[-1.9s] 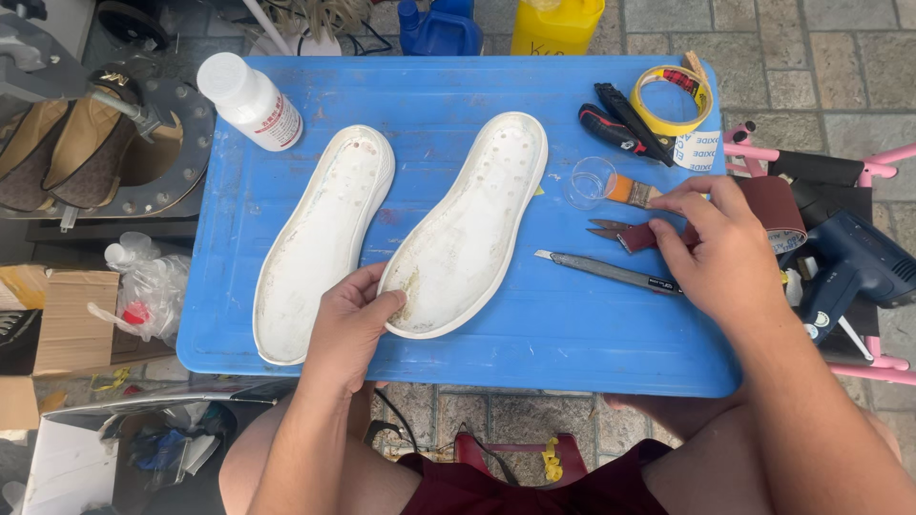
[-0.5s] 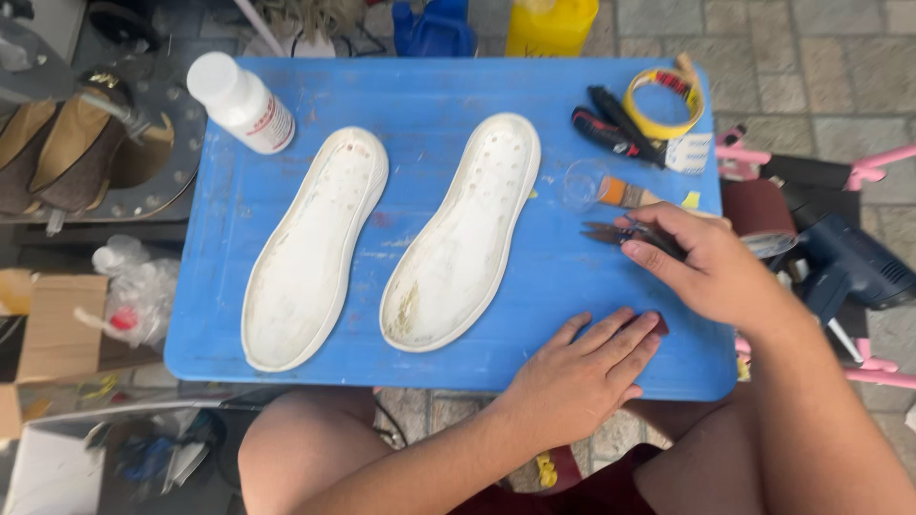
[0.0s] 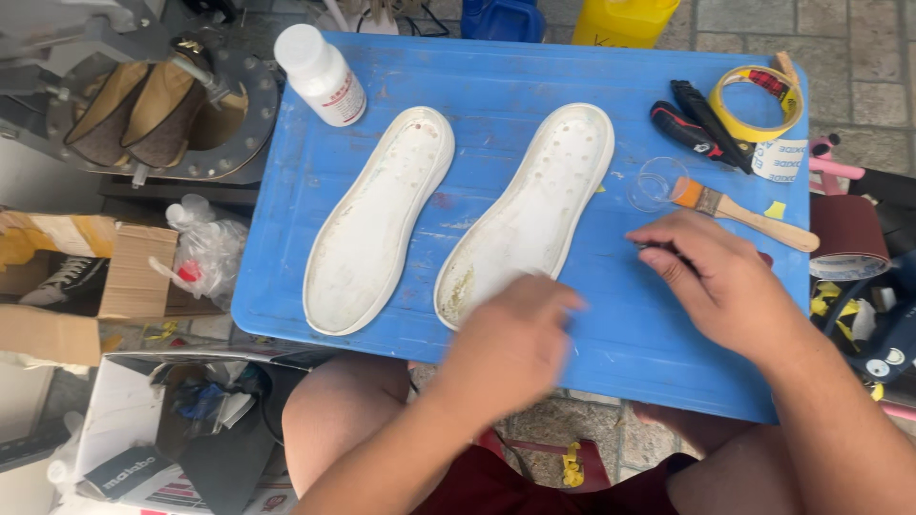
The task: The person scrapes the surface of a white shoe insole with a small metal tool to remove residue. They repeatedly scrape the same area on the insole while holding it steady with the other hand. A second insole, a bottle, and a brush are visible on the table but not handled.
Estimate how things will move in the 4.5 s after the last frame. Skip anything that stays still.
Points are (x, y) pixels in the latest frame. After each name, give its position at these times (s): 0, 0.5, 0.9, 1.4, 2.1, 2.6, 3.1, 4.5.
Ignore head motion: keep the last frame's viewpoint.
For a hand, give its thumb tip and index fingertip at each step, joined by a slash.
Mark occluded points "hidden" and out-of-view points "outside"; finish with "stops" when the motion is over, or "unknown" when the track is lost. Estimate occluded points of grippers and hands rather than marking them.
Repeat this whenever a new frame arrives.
white shoe insole with yellowish residue: (530, 215) (520, 217) (520, 220) (525, 223) (530, 225) (532, 224) (543, 224) (547, 225)
slim metal craft knife: (684, 260) (542, 291) (552, 272) (547, 274) stops
small dark red sandpaper piece: (568, 320) (425, 299) (416, 297) (416, 296) (420, 298) (421, 296) (433, 295) (433, 290)
left hand: (554, 326)/(569, 303) (457, 297)/(451, 299) (453, 296)/(460, 290) (457, 297)/(462, 287) (459, 299)/(464, 289) (460, 300)/(469, 288) (460, 281)/(475, 285) (454, 270)/(467, 276)
right hand: (648, 260)/(639, 240) (516, 306)/(508, 283) (501, 305)/(495, 288) (497, 309)/(488, 294) (493, 308)/(484, 294) (493, 305)/(487, 291) (499, 298)/(487, 282) (499, 305)/(480, 293)

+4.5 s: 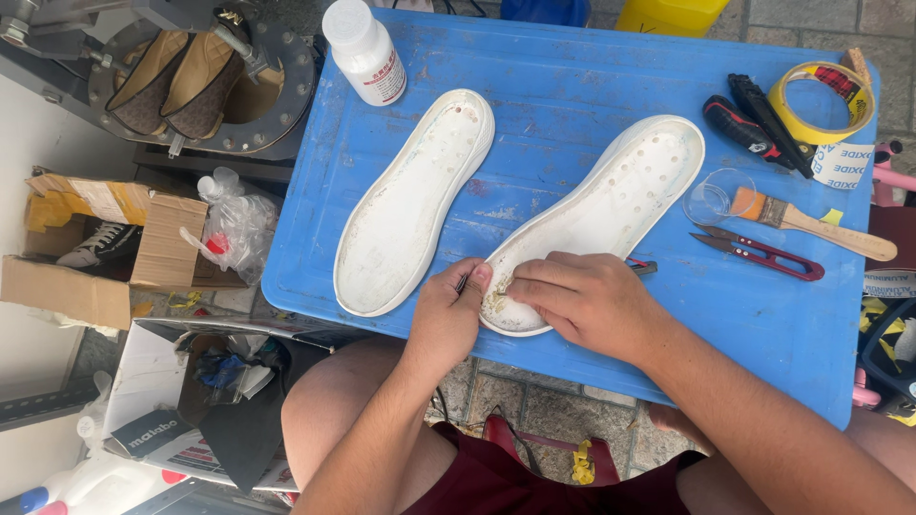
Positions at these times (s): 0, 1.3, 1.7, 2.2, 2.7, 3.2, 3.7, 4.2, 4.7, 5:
right hand: (532, 304)/(513, 291) (526, 284)/(519, 272) (524, 291)/(515, 280) (528, 295)/(512, 283) (522, 287)/(515, 277) (525, 301)/(511, 290) (526, 306)/(510, 298) (520, 289)/(515, 273) (524, 297)/(515, 289) (527, 292)/(515, 284)

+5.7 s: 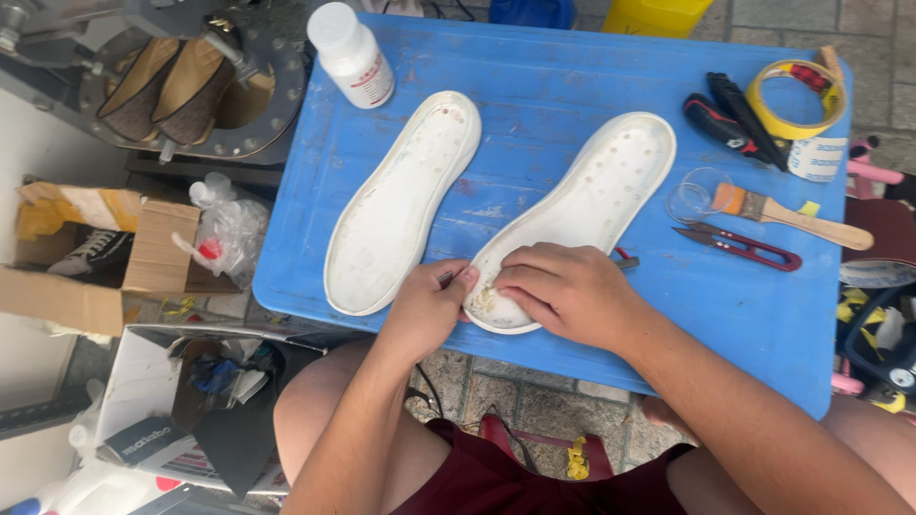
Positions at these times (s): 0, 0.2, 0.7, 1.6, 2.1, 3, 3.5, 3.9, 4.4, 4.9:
white shoe insole with yellowish residue: (572, 220) (568, 216) (569, 221) (570, 214) (573, 213) (554, 230) (567, 229) (565, 232) (561, 229) (588, 271)
slim metal craft knife: (567, 276) (617, 261) (612, 257) (604, 251) (596, 251) (594, 137) (594, 86) (648, 168) (724, 284) (764, 301)
small clear plastic cup: (698, 195) (698, 195) (698, 195) (536, 260) (510, 270) (584, 167) (571, 103) (562, 111) stops
left hand: (474, 269)/(485, 275) (475, 263)/(480, 269) (488, 280)/(476, 270) (468, 257)/(477, 264) (468, 254)/(478, 259) (469, 253)/(477, 263) (470, 258)/(476, 262) (476, 260)/(473, 254) (459, 254)/(464, 241) (470, 266)/(485, 258)
right hand: (508, 295)/(504, 286) (557, 277)/(554, 262) (690, 226)/(757, 159) (539, 289)/(509, 250) (514, 301)/(471, 271) (569, 199)/(587, 138) (565, 130)/(589, 79) (572, 160)/(611, 109) (664, 234)/(678, 201) (723, 221)/(717, 250)

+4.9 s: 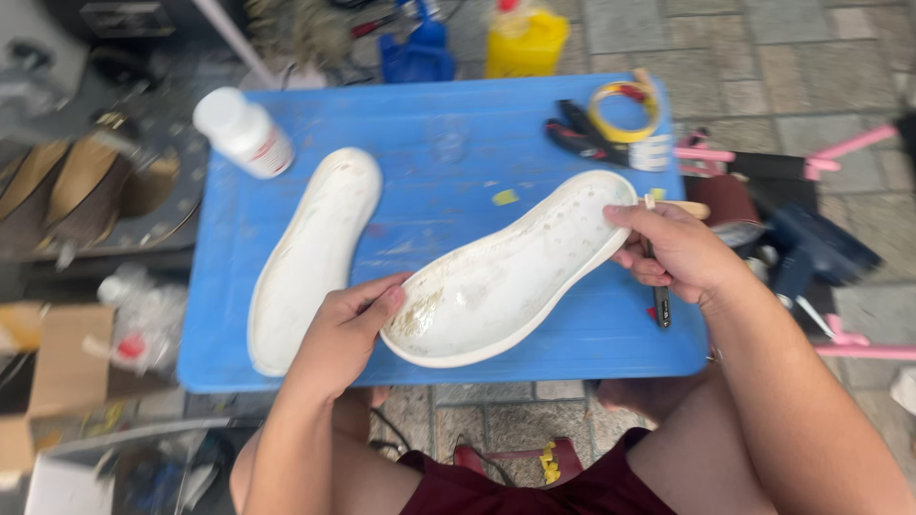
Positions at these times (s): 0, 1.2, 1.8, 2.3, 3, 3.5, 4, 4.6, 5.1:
white shoe insole with yellowish residue: (510, 275) outside (772, 285) (542, 228) (511, 223) (517, 221) (520, 222) stops
slim metal craft knife: (658, 272) hidden hidden (638, 151) (518, 265) (525, 277) stops
left hand: (400, 290)/(416, 281) (602, 315)/(610, 321) (535, 259)/(539, 251) (466, 260)/(475, 249) (454, 275)/(455, 270) (443, 262)/(454, 259) stops
right hand: (611, 210)/(613, 236) outside (879, 286)/(860, 289) (603, 165)/(616, 169) (502, 277)/(491, 258) (496, 282)/(484, 264) (500, 290)/(479, 275) (494, 280)/(477, 265) (498, 291)/(477, 275)

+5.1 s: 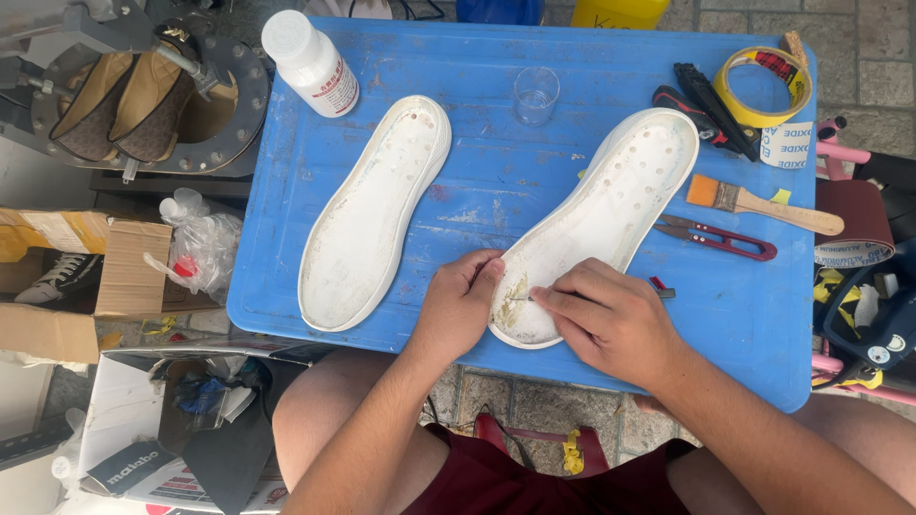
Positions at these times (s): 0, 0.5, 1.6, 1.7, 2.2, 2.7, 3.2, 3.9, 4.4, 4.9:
left hand: (498, 260)/(505, 258) (499, 261)/(510, 256) (497, 256)/(507, 252) (496, 254)/(508, 249) (497, 252)/(510, 247) (499, 252)/(512, 248) (496, 266)/(502, 280) stops
right hand: (556, 307)/(536, 288) (554, 298)/(539, 281) (544, 309)/(531, 292) (545, 310)/(529, 291) (542, 315)/(529, 301) (545, 317)/(531, 305) (542, 299)/(533, 284) (536, 310)/(526, 298) stops

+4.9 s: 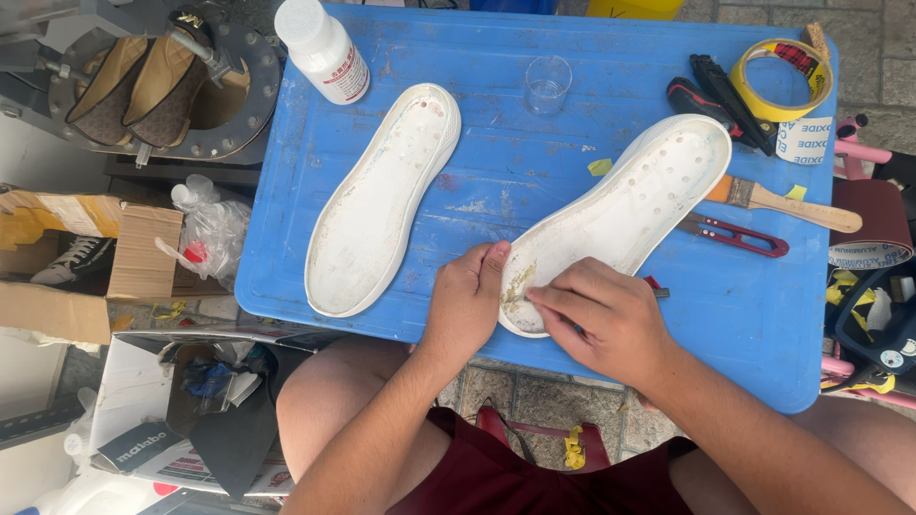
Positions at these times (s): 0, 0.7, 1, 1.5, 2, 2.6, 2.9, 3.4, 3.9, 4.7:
slim metal craft knife: (591, 299) (589, 296) (584, 300) (578, 302) (578, 301) (577, 305) (577, 301) (578, 303) (578, 298) (574, 293)
right hand: (538, 303)/(530, 290) (540, 294)/(533, 282) (541, 297)/(532, 280) (537, 306)/(529, 284) (536, 304)/(527, 281) (536, 309)/(527, 287) (539, 306)/(528, 283) (538, 307)/(528, 284) (538, 301)/(529, 279) (543, 297)/(532, 270)

